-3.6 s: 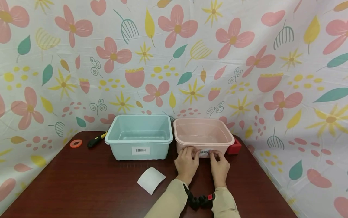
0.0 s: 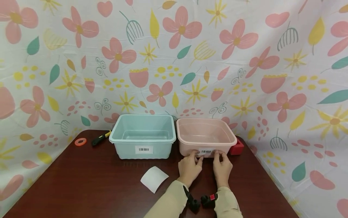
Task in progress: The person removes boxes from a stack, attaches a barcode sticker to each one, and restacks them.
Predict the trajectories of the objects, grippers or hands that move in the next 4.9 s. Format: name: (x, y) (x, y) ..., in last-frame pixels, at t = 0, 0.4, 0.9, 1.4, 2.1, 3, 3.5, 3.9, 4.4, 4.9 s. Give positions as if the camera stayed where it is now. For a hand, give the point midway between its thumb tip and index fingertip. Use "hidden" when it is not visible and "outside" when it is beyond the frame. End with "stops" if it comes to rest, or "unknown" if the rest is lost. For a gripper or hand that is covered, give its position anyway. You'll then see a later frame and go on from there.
pink plastic bin: (206, 137) (206, 137) (206, 137) (206, 137) (206, 138) (205, 139) (205, 140) (209, 137) (217, 128) (212, 117)
light blue plastic bin: (144, 136) (144, 136) (144, 136) (144, 136) (145, 136) (145, 137) (146, 138) (147, 139) (149, 139) (153, 140)
white barcode sticker: (206, 152) (206, 152) (206, 152) (206, 152) (206, 152) (202, 153) (202, 154) (207, 154) (211, 143) (204, 135)
left hand: (207, 155) (203, 150) (176, 136) (138, 125) (121, 131) (123, 132) (124, 133) (125, 134) (127, 135) (131, 136)
right hand: (222, 152) (228, 150) (234, 135) (238, 128) (244, 135) (238, 140) (237, 139) (242, 134) (252, 128) (248, 122)

